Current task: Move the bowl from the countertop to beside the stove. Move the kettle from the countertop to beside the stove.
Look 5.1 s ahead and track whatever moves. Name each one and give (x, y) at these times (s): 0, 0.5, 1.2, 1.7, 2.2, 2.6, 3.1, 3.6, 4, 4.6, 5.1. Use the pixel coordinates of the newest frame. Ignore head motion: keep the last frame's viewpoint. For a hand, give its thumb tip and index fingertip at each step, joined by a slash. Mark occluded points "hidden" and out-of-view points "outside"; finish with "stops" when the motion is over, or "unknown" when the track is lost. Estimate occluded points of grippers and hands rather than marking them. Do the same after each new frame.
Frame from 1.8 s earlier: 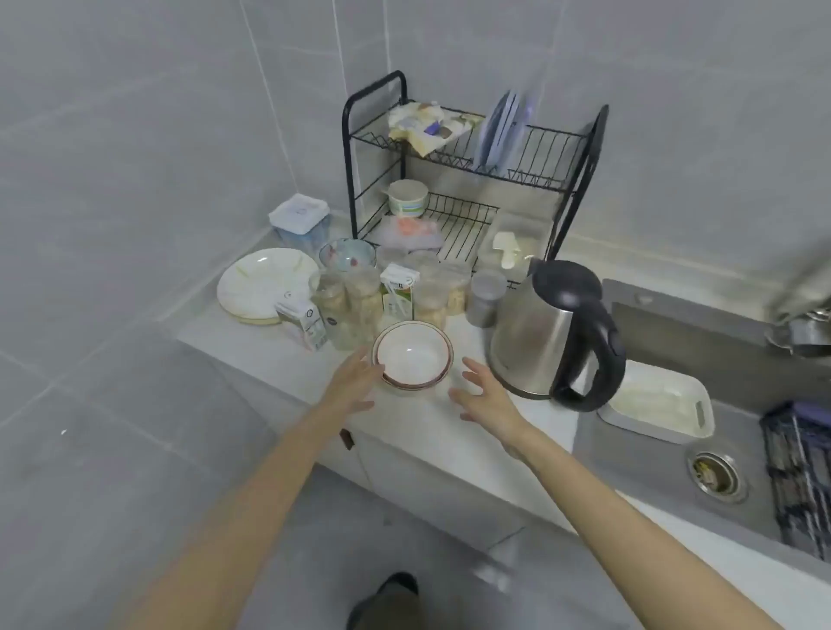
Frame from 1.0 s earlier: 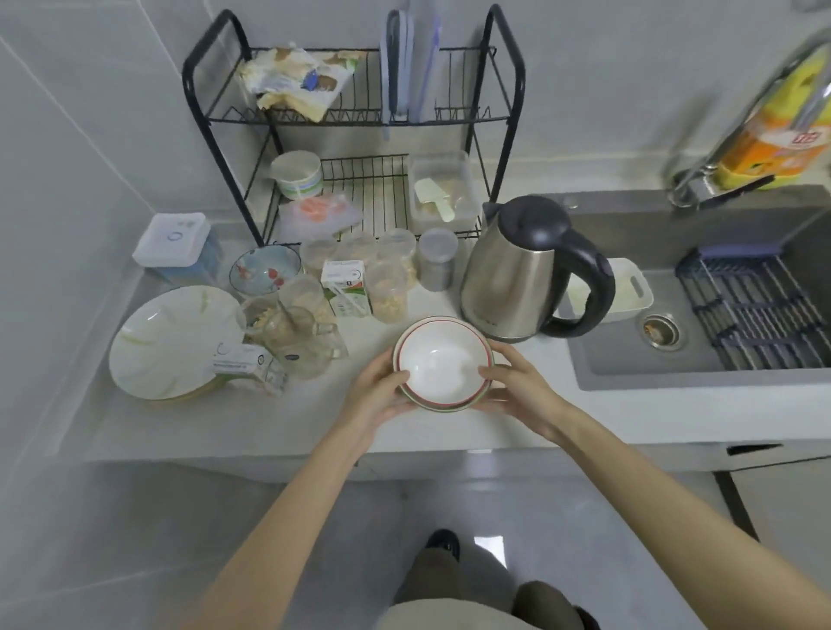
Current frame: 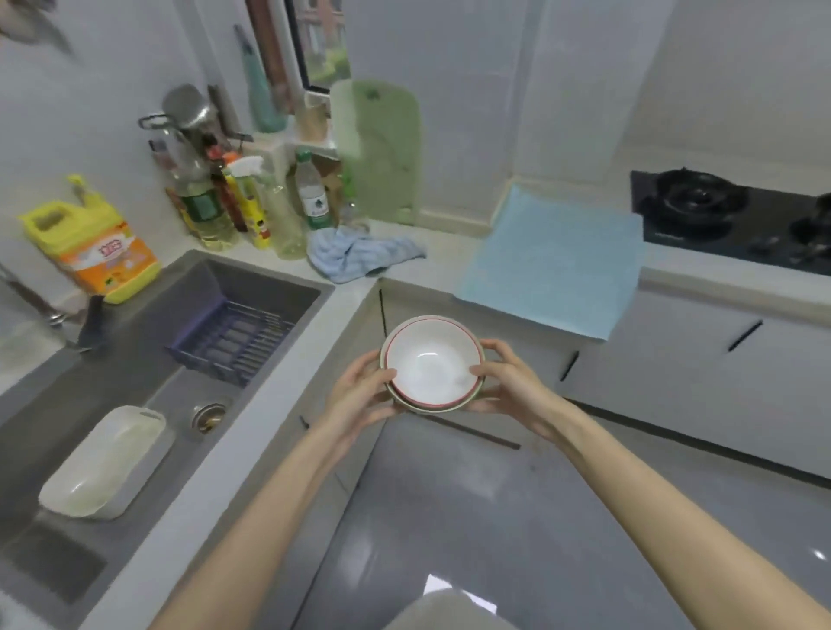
white bowl with red rim: (432, 364) (677, 306) outside outside outside outside outside outside outside outside hidden
left hand: (394, 372)/(388, 351) (637, 298)/(641, 283) outside outside outside outside outside outside outside outside outside
right hand: (471, 373)/(465, 349) (714, 329)/(713, 311) outside outside outside outside outside outside outside outside outside

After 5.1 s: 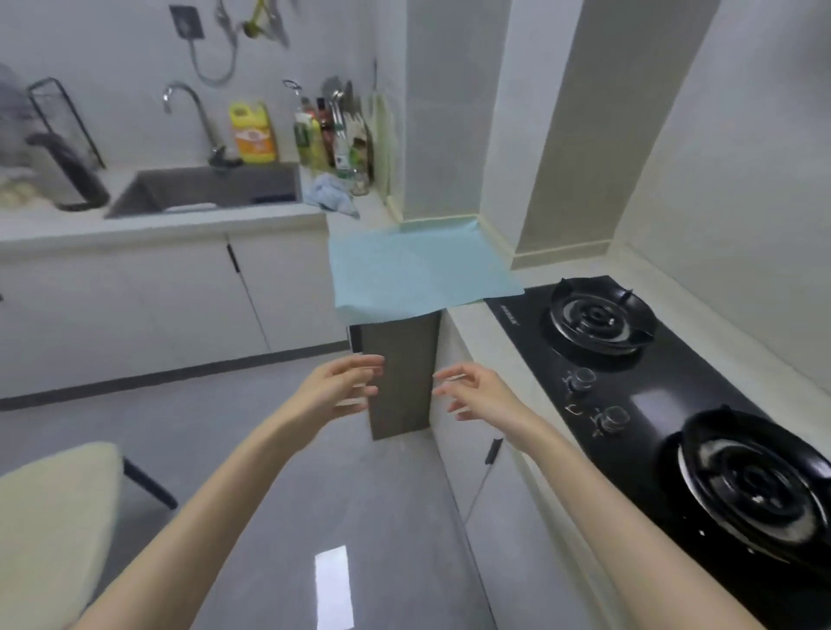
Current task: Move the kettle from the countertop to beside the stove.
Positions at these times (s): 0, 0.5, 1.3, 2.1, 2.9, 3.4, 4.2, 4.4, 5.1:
steel kettle with black handle: (65, 173) (65, 173) (65, 173) (65, 173) (53, 170) (72, 149) (170, 157) (189, 169) (287, 216)
left hand: (371, 371)/(384, 362) (44, 353)/(60, 342) outside outside (22, 152)/(28, 146) (42, 136)/(59, 124) (150, 143)/(176, 122) (171, 154)/(205, 133) (281, 201)/(333, 185)
right hand: (444, 385)/(436, 378) (147, 317)/(145, 313) (38, 186)/(23, 182) (40, 152)/(43, 139) (40, 150)/(46, 137) (43, 123)/(56, 113) (140, 138)/(148, 127) (158, 151)/(165, 140) (258, 200)/(255, 185)

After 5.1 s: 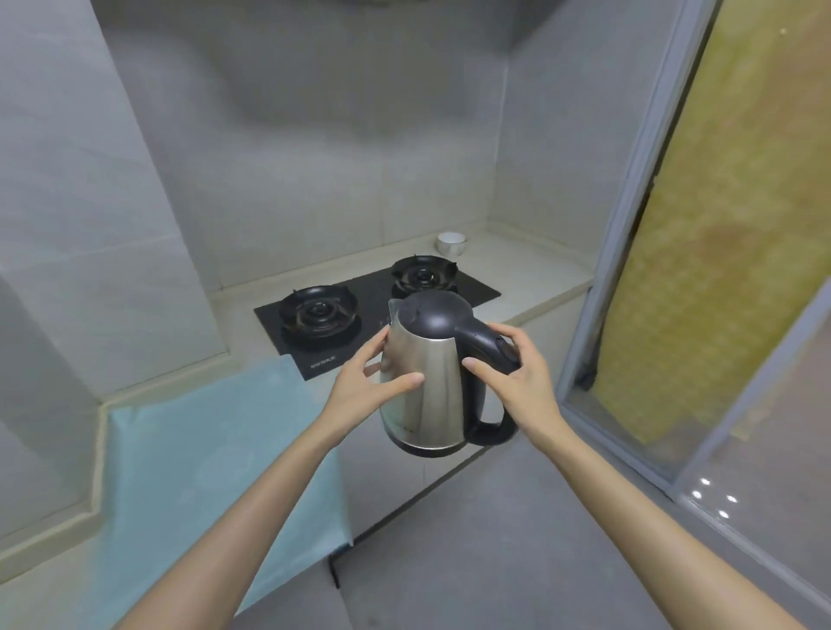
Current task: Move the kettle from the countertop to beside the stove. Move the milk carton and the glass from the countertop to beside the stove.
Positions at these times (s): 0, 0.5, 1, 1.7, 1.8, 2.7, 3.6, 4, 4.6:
steel kettle with black handle: (435, 374) (505, 285) (537, 239) (513, 227) (511, 227) (504, 210) (501, 204) (501, 204) hidden
left hand: (423, 376)/(391, 321) (496, 281)/(475, 251) (530, 238)/(512, 220) (506, 226)/(494, 219) (502, 228)/(492, 221) (500, 221)/(493, 214) (486, 193)/(483, 189) (459, 205)/(453, 199) (465, 293)/(449, 290)
right hand: (466, 362)/(480, 329) (525, 273)/(538, 254) (552, 229)/(561, 214) (524, 223)/(529, 211) (521, 223)/(526, 212) (512, 213)/(514, 201) (504, 188)/(500, 181) (467, 204)/(459, 199) (448, 277)/(439, 276)

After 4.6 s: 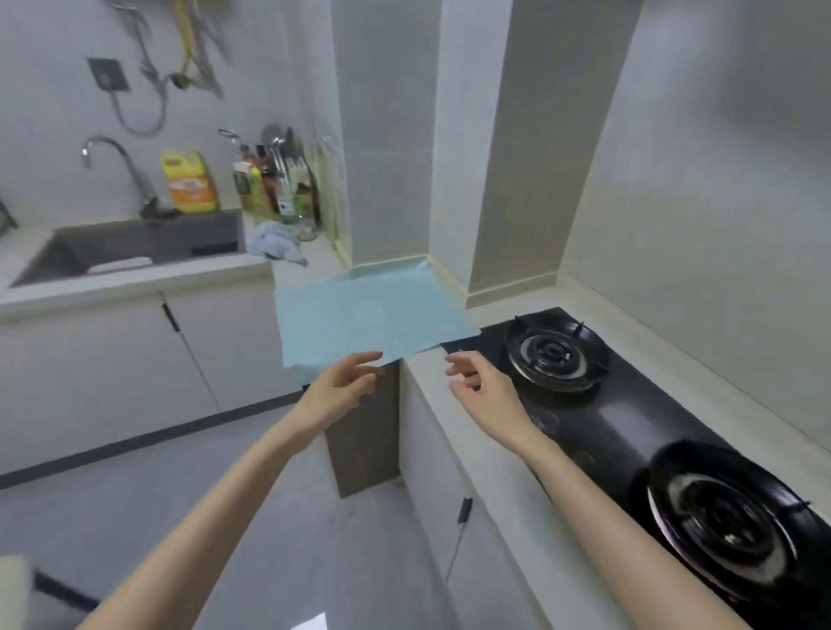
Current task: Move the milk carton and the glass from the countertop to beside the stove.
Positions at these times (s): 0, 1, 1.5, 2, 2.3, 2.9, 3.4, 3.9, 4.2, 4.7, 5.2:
small milk carton with red lettering: hidden outside outside outside outside outside outside outside outside outside (15, 254)
clear glass mug: hidden outside outside outside outside outside outside outside outside outside (12, 257)
left hand: (374, 372)/(385, 354) outside outside outside outside outside outside outside outside outside outside/(19, 236)
right hand: (453, 382)/(445, 362) (44, 264)/(31, 255) outside outside outside outside outside outside outside outside (14, 256)/outside

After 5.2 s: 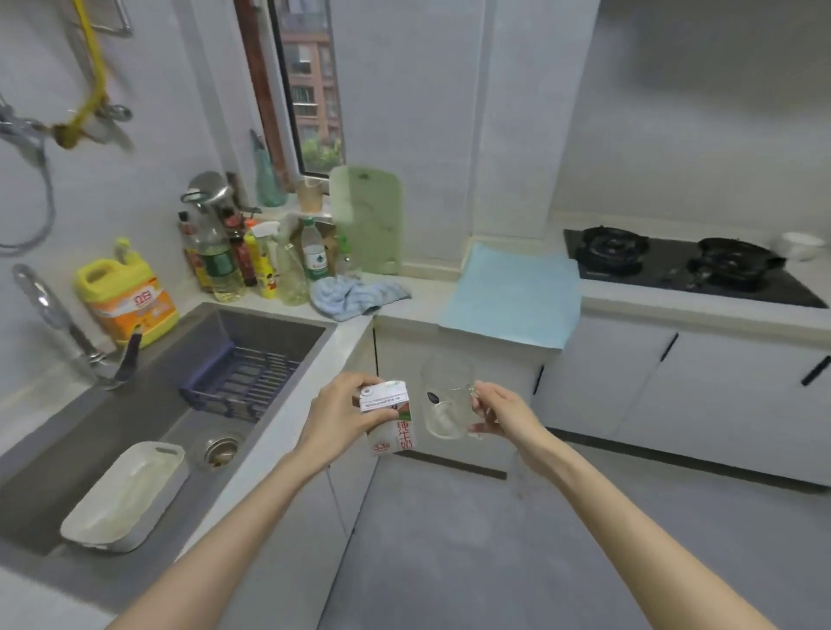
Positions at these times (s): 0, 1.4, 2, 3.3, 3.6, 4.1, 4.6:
small milk carton with red lettering: (387, 417) (742, 262) outside (821, 243) (812, 245) stops
clear glass mug: (449, 397) (808, 278) outside outside outside outside outside
left hand: (399, 413)/(386, 386) (756, 260)/(753, 246) outside (830, 243)/(823, 235) (819, 246)/(813, 236) (818, 247)/(811, 238) (819, 231)/(806, 226)
right hand: (473, 384)/(473, 405) outside/(827, 286) outside outside outside outside outside

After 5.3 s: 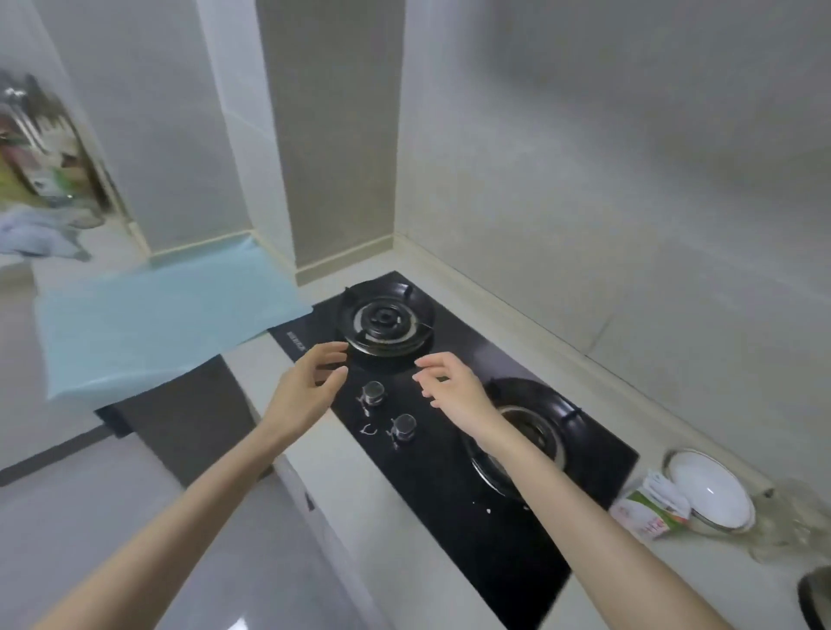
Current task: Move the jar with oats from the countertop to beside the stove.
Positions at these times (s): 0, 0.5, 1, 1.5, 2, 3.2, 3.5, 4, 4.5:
left hand: (343, 366)/(349, 345) outside outside outside outside outside outside outside outside
right hand: (419, 373)/(414, 363) (4, 386)/outside outside outside outside outside outside outside outside

